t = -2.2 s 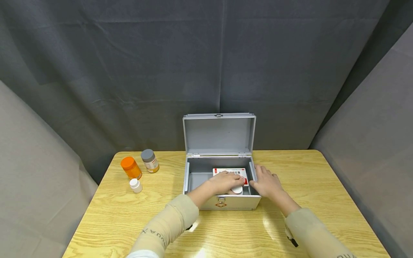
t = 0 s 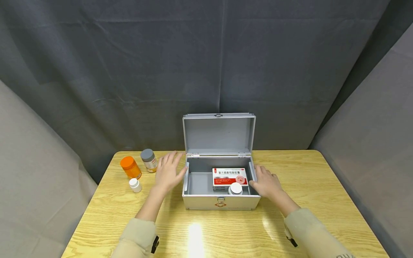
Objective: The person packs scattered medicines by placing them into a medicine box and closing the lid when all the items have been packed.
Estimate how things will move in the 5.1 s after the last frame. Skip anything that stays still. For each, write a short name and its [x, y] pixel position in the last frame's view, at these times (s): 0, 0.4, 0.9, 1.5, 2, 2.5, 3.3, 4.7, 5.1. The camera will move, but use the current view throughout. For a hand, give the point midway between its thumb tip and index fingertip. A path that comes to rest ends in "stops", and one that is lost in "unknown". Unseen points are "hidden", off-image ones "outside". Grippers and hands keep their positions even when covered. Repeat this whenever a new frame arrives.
small white pill bottle: [135, 185] [135, 185] [135, 185] [135, 185] [135, 185] [135, 184] [135, 186] [158, 168] [170, 166]
left hand: [191, 159] [167, 163] [152, 174] [142, 179] [141, 180] [142, 180] [143, 182] [167, 166] [177, 164]

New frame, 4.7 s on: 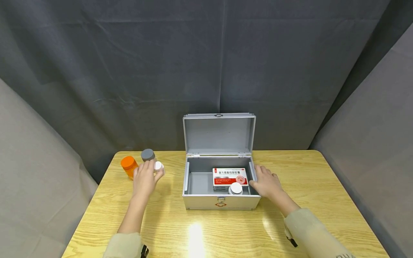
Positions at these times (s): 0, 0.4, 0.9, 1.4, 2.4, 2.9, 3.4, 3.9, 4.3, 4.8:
small white pill bottle: [159, 168] [170, 166] [186, 166] [202, 168] [219, 184] [220, 188] [220, 190] stops
left hand: [167, 166] [177, 164] [193, 162] [208, 166] [226, 184] [227, 188] stops

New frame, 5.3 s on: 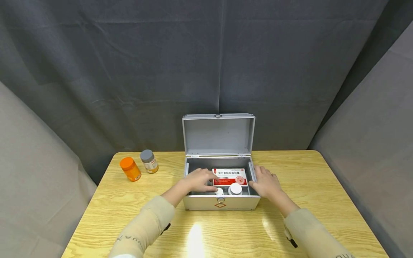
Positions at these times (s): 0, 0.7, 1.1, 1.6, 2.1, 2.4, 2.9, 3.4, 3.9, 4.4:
clear bottle with gray cap: [149, 161] [149, 161] [149, 161] [149, 161] [149, 161] [149, 161] [149, 161] [152, 162] [154, 166] [155, 168]
left hand: [224, 184] [206, 160] [191, 155] [176, 152] [168, 151] [164, 152] [161, 153] [161, 153] [162, 156] [163, 159]

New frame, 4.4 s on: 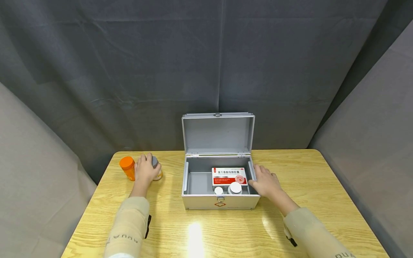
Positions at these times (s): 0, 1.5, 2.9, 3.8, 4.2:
clear bottle with gray cap: [155, 168] [163, 167] [182, 156] [200, 162] [202, 166]
left hand: [163, 158] [172, 159] [190, 148] [210, 154] [212, 158]

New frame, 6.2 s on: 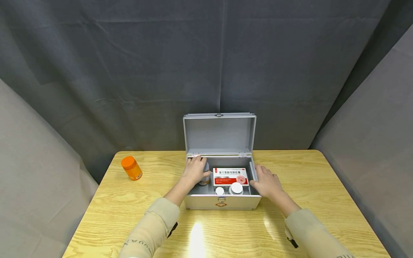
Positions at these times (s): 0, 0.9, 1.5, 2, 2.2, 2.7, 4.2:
left hand: [214, 165] [212, 160] [191, 152] [171, 153] [167, 154] [154, 155] [141, 159]

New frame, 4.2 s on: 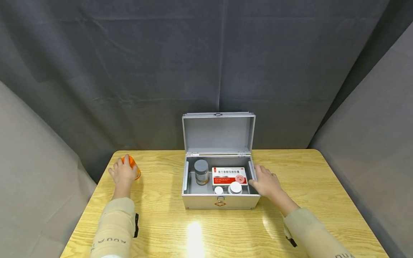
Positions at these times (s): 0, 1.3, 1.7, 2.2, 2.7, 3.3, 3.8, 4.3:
orange pill bottle: [131, 167] [132, 173] [135, 173] [141, 169] [150, 162] [161, 157] [172, 157] [183, 160]
left hand: [140, 159] [139, 162] [143, 162] [150, 158] [157, 152] [169, 147] [180, 147] [191, 149]

